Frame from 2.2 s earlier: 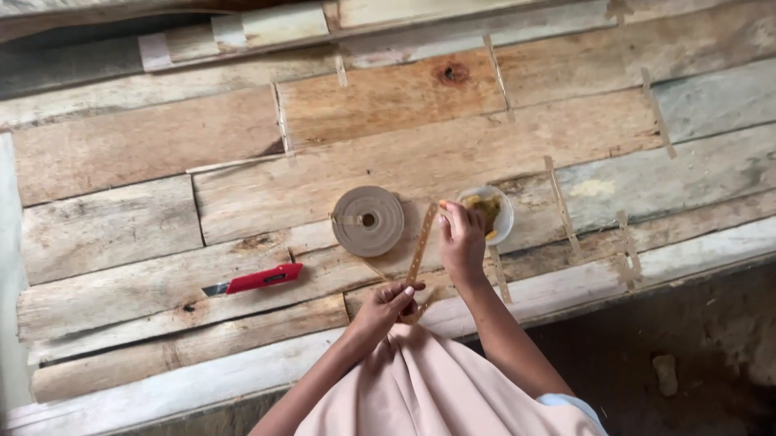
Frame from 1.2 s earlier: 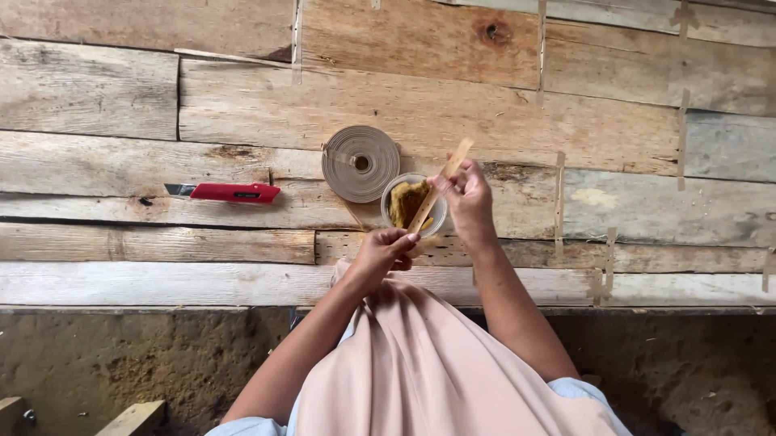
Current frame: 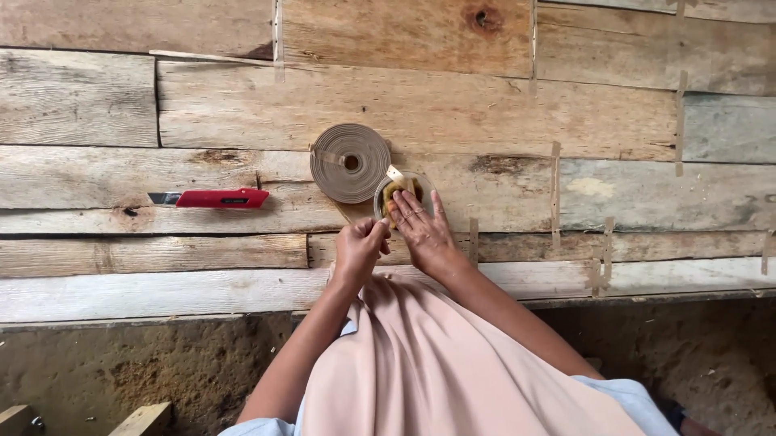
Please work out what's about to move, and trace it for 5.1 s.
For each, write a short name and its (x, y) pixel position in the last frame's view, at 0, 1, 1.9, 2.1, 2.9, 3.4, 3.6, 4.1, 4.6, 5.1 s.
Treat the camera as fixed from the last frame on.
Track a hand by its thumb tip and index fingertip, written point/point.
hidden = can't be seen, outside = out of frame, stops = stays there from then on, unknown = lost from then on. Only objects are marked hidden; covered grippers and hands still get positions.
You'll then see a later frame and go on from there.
long strip of perforated brown tape: (392, 200) (313, 228) (360, 230) (385, 245) (397, 247) (388, 258) (386, 266) (382, 278) (383, 283) (384, 292)
left hand: (386, 225)/(391, 240) (337, 280)/(345, 267) (351, 205)/(351, 204) (385, 230)/(382, 225) (364, 228)/(371, 199) (367, 239)/(374, 202) (363, 242)/(381, 208) (356, 250)/(385, 220) (365, 248)/(385, 225) (385, 250)/(389, 224)
right hand: (414, 238)/(391, 206) (352, 193)/(342, 182) (370, 257)/(375, 243) (384, 247)/(394, 219) (394, 226)/(388, 232) (387, 232)/(380, 242) (384, 235)/(377, 245) (380, 239)/(373, 249) (382, 262)/(377, 274) (370, 263)/(372, 284)

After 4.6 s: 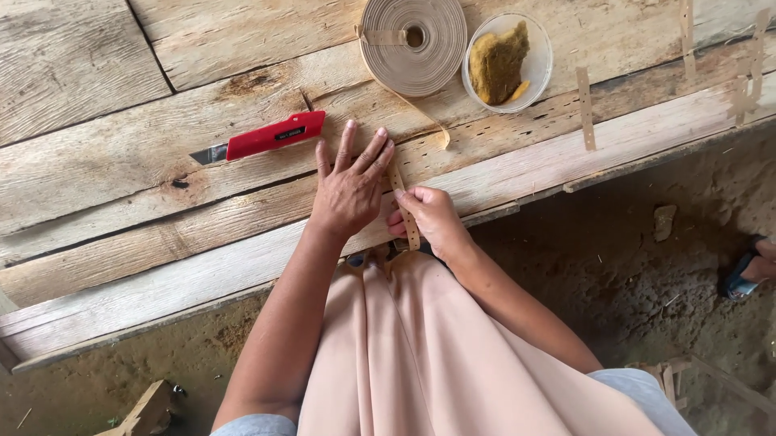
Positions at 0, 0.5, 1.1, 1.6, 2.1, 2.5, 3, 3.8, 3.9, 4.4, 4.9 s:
long strip of perforated brown tape: (406, 216) (410, 225) (414, 225) (412, 229) (451, 235) (435, 234) (477, 161) (446, 43) (434, 43) (385, 45) (394, 66)
left hand: (375, 179)/(392, 144) (400, 174)/(397, 141) (404, 186)/(396, 137) (408, 201)/(395, 137) (399, 195)/(397, 135) (400, 203)/(389, 134) (403, 199)/(362, 128) (406, 198)/(357, 125) (407, 197)/(355, 125) (406, 199)/(341, 139) (410, 197)/(347, 137)
right hand: (399, 190)/(397, 205) (385, 197)/(395, 220) (400, 203)/(403, 214) (399, 209)/(411, 194) (409, 204)/(403, 196) (389, 160)/(414, 146) (370, 132)/(399, 122) (419, 35)/(417, 7) (374, 39)/(367, 13) (320, 88)/(318, 74) (358, 102)/(350, 89)

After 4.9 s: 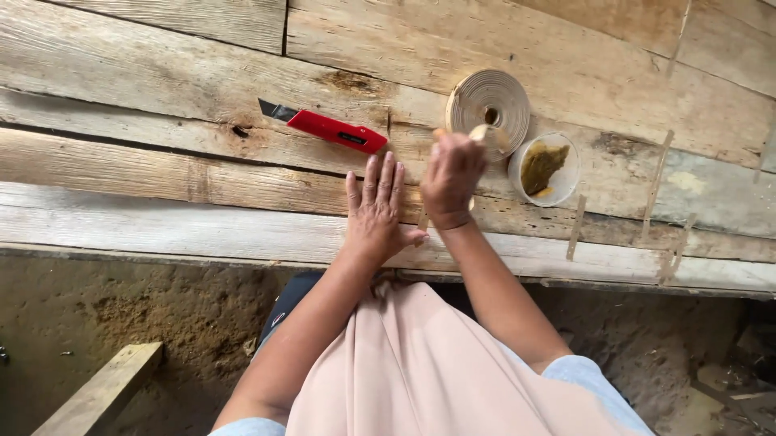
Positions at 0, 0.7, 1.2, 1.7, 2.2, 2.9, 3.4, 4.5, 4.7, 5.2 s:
roll of brown paper tape: (489, 114) (489, 114) (489, 114) (489, 114) (489, 114) (489, 114) (492, 101) (533, 76) stops
long strip of perforated brown tape: (483, 136) (502, 160) (491, 214) (491, 225) (502, 199) (468, 211) (539, 116) (527, 143) (512, 134) (456, 200)
left hand: (421, 240)/(398, 166) (422, 242)/(400, 164) (419, 209)/(415, 167) (413, 207)/(424, 170) (412, 209)/(429, 178) (414, 198)/(430, 176) (407, 202)/(428, 177) (406, 203)/(412, 167) (405, 205)/(411, 164) (402, 207)/(425, 178)
right hand: (436, 145)/(437, 132) (453, 180)/(455, 169) (450, 235)/(435, 193) (435, 222)/(424, 188) (474, 195)/(466, 163) (424, 235)/(418, 214) (449, 148)/(476, 121) (419, 157)/(447, 160) (441, 151)/(453, 153) (420, 222)/(419, 214)

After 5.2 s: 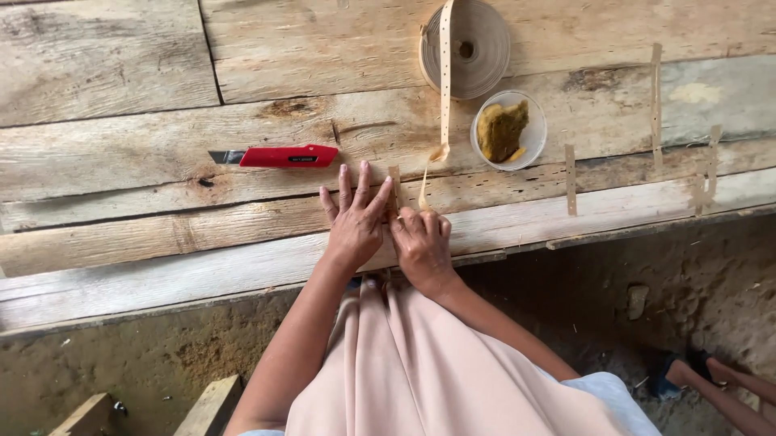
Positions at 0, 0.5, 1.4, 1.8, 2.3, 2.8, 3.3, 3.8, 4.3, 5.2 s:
clear plastic tub with yellow sponge: (508, 130) (508, 130) (508, 130) (508, 130) (508, 130) (508, 130) (508, 130) (508, 130) (508, 130) (477, 171)
long strip of perforated brown tape: (423, 194) (425, 187) (437, 174) (433, 167) (472, 180) (462, 182) (467, 167) (455, 235) (457, 265) (426, 203)
left hand: (379, 215)/(392, 182) (390, 182)/(414, 136) (435, 147)/(428, 116) (427, 137)/(423, 102) (434, 170)/(431, 134) (435, 179)/(433, 147) (434, 166)/(431, 131) (449, 236)/(476, 200) (435, 261)/(436, 259) (411, 207)/(409, 193)
right hand: (393, 224)/(391, 217) (404, 232)/(395, 222) (412, 210)/(413, 205) (411, 214)/(415, 214) (457, 217)/(444, 212) (449, 218)/(441, 209) (457, 212)/(448, 198) (458, 265)/(445, 249) (509, 278)/(513, 260) (515, 181)/(515, 165)

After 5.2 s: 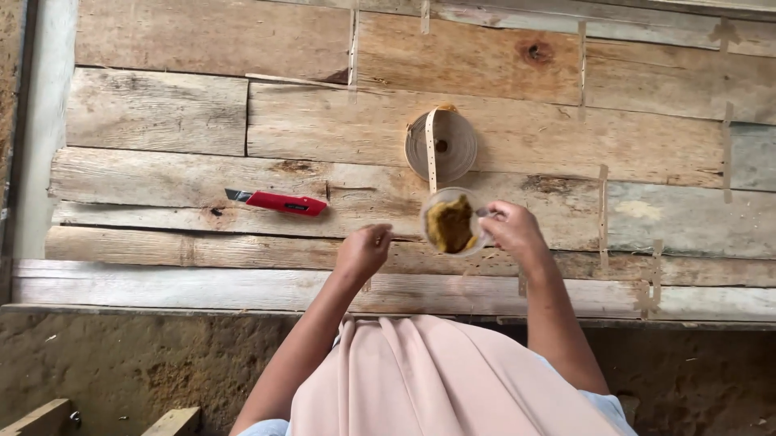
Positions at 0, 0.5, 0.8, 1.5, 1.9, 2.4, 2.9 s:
roll of brown paper tape: (441, 145) (441, 145) (445, 135) (468, 110) stops
clear plastic tub with yellow sponge: (456, 223) (373, 189) stops
long strip of perforated brown tape: (406, 237) (330, 192) (331, 181) (406, 173) (395, 165) (382, 192) (368, 191)
left hand: (393, 236)/(393, 229) (326, 200)/(332, 184) (330, 192)/(335, 181) (411, 204)/(407, 174) (379, 205)/(383, 209) (357, 232)/(364, 239) (350, 224)/(357, 235)
right hand: (482, 225)/(485, 215) (410, 188)/(408, 195) (421, 176)/(418, 167) (413, 167)/(417, 135) (423, 119)/(433, 103) (412, 135)/(423, 128) (367, 226)/(349, 208)

